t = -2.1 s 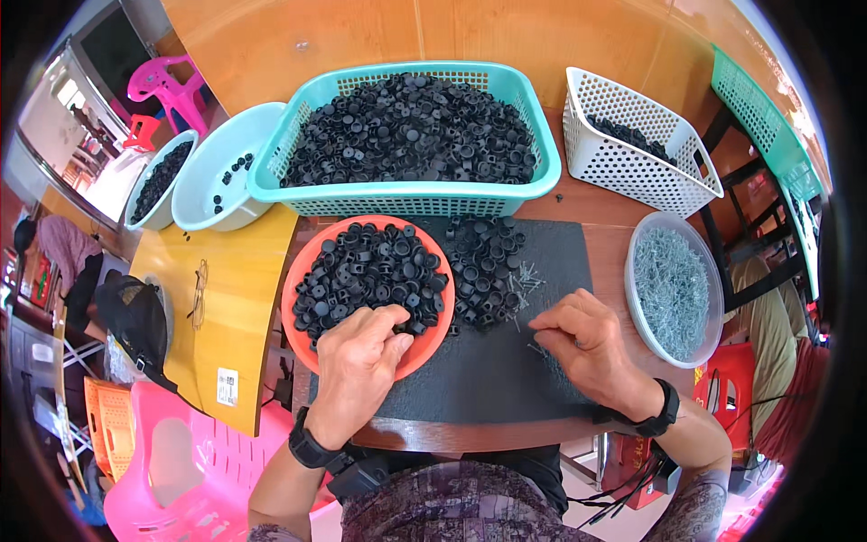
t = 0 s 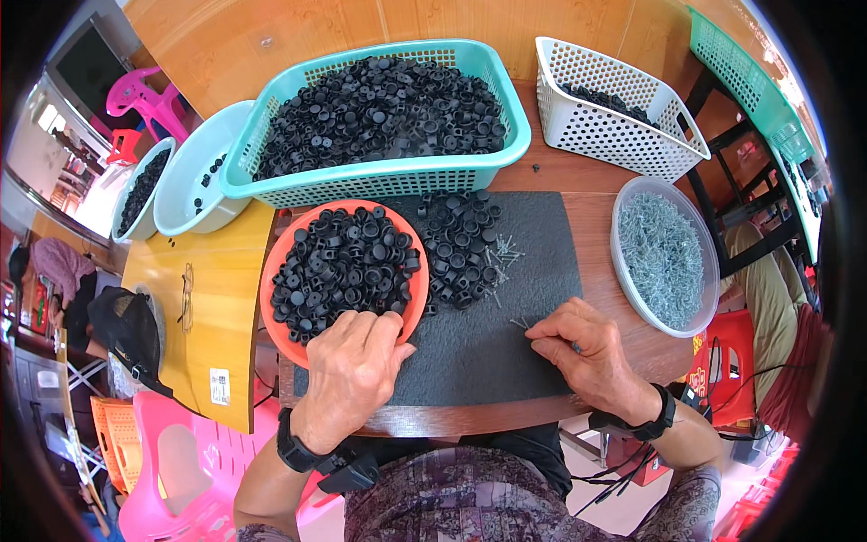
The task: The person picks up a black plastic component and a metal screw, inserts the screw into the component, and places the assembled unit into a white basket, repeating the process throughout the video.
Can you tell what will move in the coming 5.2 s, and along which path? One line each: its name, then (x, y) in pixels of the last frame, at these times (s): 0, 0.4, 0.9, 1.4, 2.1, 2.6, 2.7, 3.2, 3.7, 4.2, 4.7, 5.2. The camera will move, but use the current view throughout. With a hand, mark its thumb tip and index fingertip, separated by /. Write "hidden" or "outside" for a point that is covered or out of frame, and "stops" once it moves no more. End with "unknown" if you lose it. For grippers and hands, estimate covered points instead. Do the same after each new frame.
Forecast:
small black plastic component: hidden hidden hidden hidden (376, 345) (451, 395) (448, 394) (447, 388) (453, 387) (458, 383) (461, 372) (457, 369)
thin metal screw: (523, 321) (523, 321) (523, 321) (523, 321) (523, 321) hidden hidden hidden hidden (515, 322) (472, 370) (478, 365)
left hand: (404, 350)/(398, 327) (397, 361)/(395, 338) (374, 344)/(368, 325) (378, 338)/(386, 324) (386, 351)/(374, 343) (448, 400)/(444, 386) (439, 395)/(446, 387) (434, 383)/(445, 375) (433, 376)/(449, 371) (441, 373)/(454, 367) (453, 371)/(457, 356) (453, 371)/(459, 356)
right hand: (542, 345)/(540, 336) (540, 346)/(537, 338) (540, 348)/(537, 339) (541, 349)/(539, 341) (533, 333)/(540, 327) (541, 330)/(549, 328) (538, 331)/(547, 327) (533, 331)/(539, 320) (538, 317)/(542, 311) (530, 335)/(536, 325) (484, 376)/(484, 371) (478, 371)/(475, 366)

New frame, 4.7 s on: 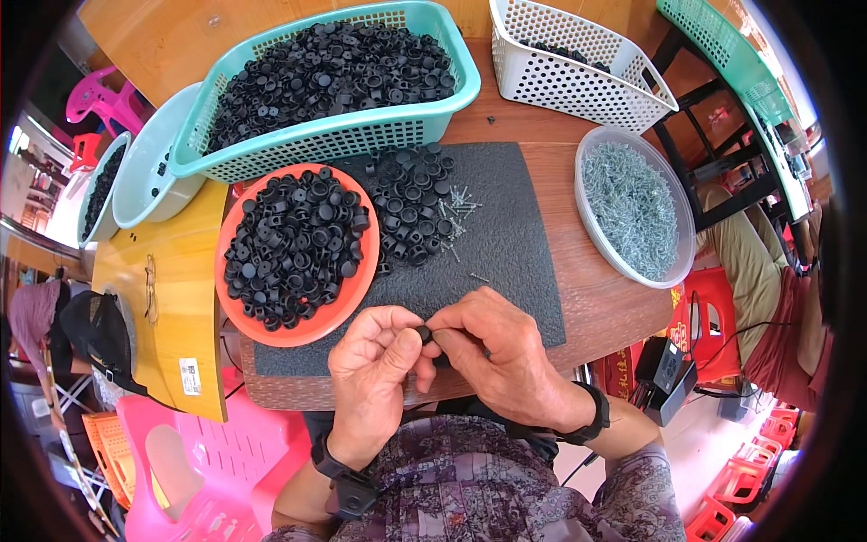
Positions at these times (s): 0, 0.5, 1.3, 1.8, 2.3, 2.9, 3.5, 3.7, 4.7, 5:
small black plastic component: (423, 333) (418, 330) (417, 348) (421, 350) (424, 346) (418, 347) (412, 344) (410, 346) (396, 342) (406, 344)
thin metal screw: (435, 331) (439, 324) (447, 314) (429, 339) (432, 336) (428, 338) (424, 340) (421, 343) (409, 337) (416, 340)
left hand: (413, 332)/(417, 316) (414, 333)/(420, 317) (407, 355)/(414, 335) (410, 356)/(420, 336) (415, 353)/(422, 336) (412, 352)/(413, 338) (405, 347)/(412, 333) (402, 352)/(409, 337) (389, 351)/(392, 333) (400, 351)/(399, 335)
right hand: (448, 335)/(446, 330) (439, 330)/(436, 325) (456, 309)/(448, 305) (441, 336)/(440, 330) (441, 334)/(447, 328) (437, 344)/(440, 330) (445, 270)/(442, 262) (441, 284)/(438, 275) (434, 347)/(431, 335) (439, 361)/(438, 334)

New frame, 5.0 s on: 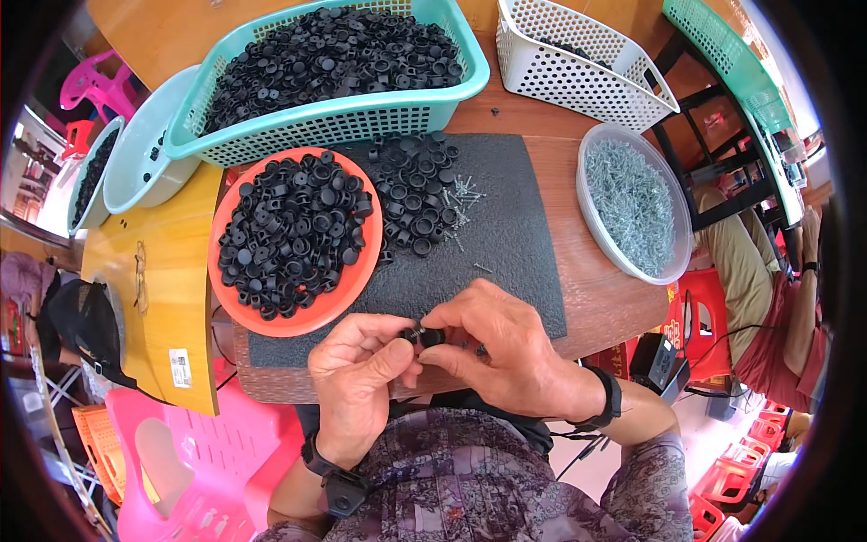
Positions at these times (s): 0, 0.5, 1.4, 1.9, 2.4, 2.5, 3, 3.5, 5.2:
small black plastic component: (409, 335) (406, 335) (419, 345) (422, 351) (432, 352) (436, 348) (439, 349) (438, 351) hidden
thin metal screw: (419, 331) (415, 330) (431, 341) (432, 349) (441, 348) hidden hidden hidden hidden
black plastic ring cap: (432, 337) (433, 340) (445, 341) (445, 346) (452, 350) (453, 346) (459, 341) (451, 346) (452, 351)
left hand: (403, 342)/(401, 326) (402, 343)/(399, 325) (416, 356)/(408, 331) (418, 361)/(410, 334) (428, 361)/(417, 339) (434, 361)/(420, 339) (448, 361)/(432, 337) (441, 360)/(431, 341) (457, 370)/(447, 322)
right hand: (443, 353)/(443, 325) (434, 360)/(438, 334) (458, 349)/(452, 320) (453, 360)/(448, 330) (457, 365)/(456, 334) (458, 362)/(456, 332) (473, 351)/(469, 321) (464, 358)/(460, 325) (464, 359)/(469, 341)

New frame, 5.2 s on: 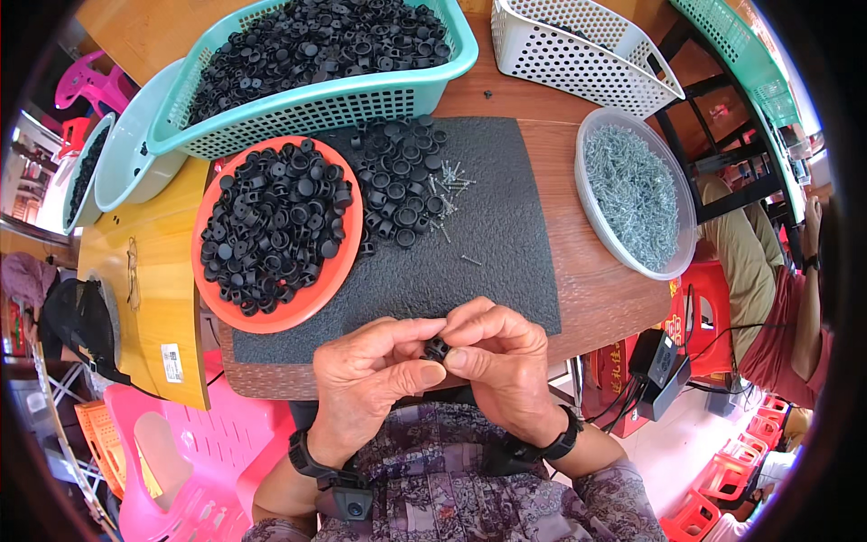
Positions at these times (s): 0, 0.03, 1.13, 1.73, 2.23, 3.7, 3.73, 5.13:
black plastic ring cap: (436, 350) (437, 350) (436, 353) (439, 357) (442, 359) (447, 362) (447, 362) (441, 368)
left hand: (441, 369)/(432, 318) (441, 371)/(433, 319) (447, 375)/(432, 334) (446, 372)/(438, 340) (451, 376)/(441, 342) (458, 379)/(444, 343) (458, 380)/(443, 344) (458, 388)/(434, 352)
right hand: (449, 358)/(454, 340) (449, 357)/(455, 339) (446, 362)/(457, 347) (448, 365)/(458, 359) (450, 366)/(462, 359) (455, 373)/(469, 365) (456, 373)/(469, 366) (456, 409)/(455, 345)

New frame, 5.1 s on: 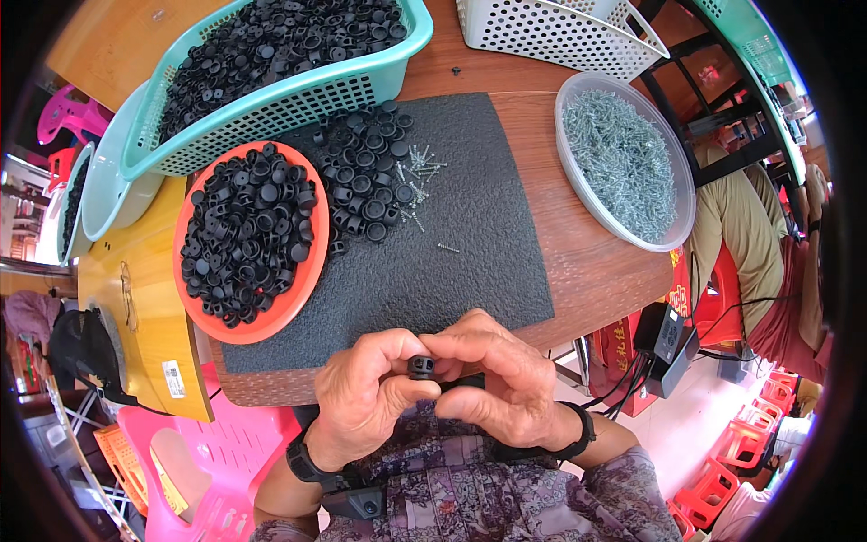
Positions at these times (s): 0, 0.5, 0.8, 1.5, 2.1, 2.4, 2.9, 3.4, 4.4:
black plastic ring cap: (421, 367) (427, 371) (426, 371) (497, 192) hidden hidden hidden hidden hidden
left hand: (441, 387)/(416, 350) (454, 388)/(432, 356) (455, 383)/(424, 353) (405, 375)/(409, 340) (232, 323)/(218, 313) (253, 321)/(237, 310) (266, 305)/(251, 286) unknown
right hand: (439, 409)/(433, 343) (427, 412)/(437, 349) (426, 399)/(438, 346) (497, 217)/(499, 192) (530, 75)/(520, 64) outside unknown

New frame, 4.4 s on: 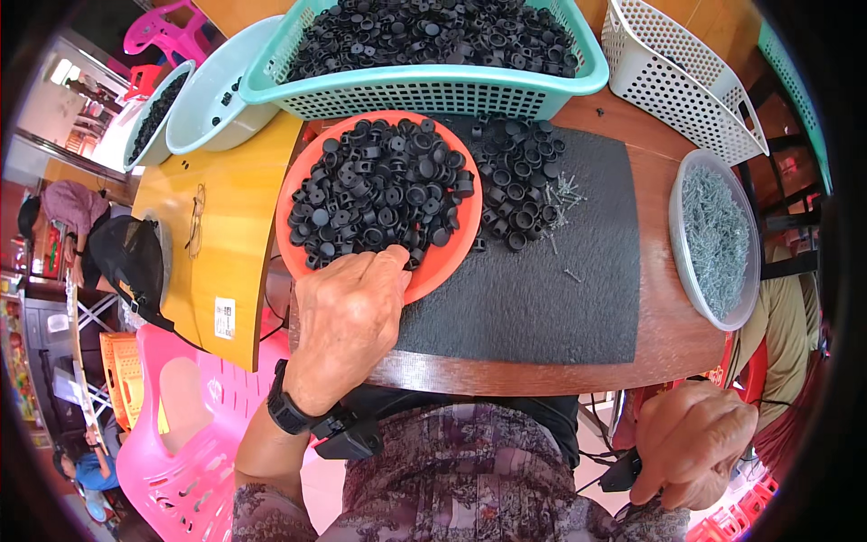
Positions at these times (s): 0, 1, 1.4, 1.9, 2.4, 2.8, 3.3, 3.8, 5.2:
small black plastic component: hidden hidden hidden (481, 346) (488, 354) (497, 352) (500, 350) (487, 343) (426, 338)
thin metal screw: (573, 276) (573, 276) (573, 276) (557, 297) (538, 319) (521, 339) (511, 342) hidden (439, 336)
left hand: (399, 276)/(399, 258) (414, 290)/(415, 271) (413, 316)/(409, 304) (487, 363)/(485, 328) (494, 372)/(496, 335) (496, 365)/(496, 331) (495, 359)/(490, 331) (482, 349)/(482, 332) (418, 345)/(418, 329)
right hand: (660, 517)/(657, 483) (644, 424)/(635, 393) (597, 308)/(603, 287) (587, 284)/(583, 277) (583, 281)/(587, 273) (534, 335)/(533, 319) (517, 348)/(524, 331) (503, 362)/(506, 345) (439, 260)/(429, 249)

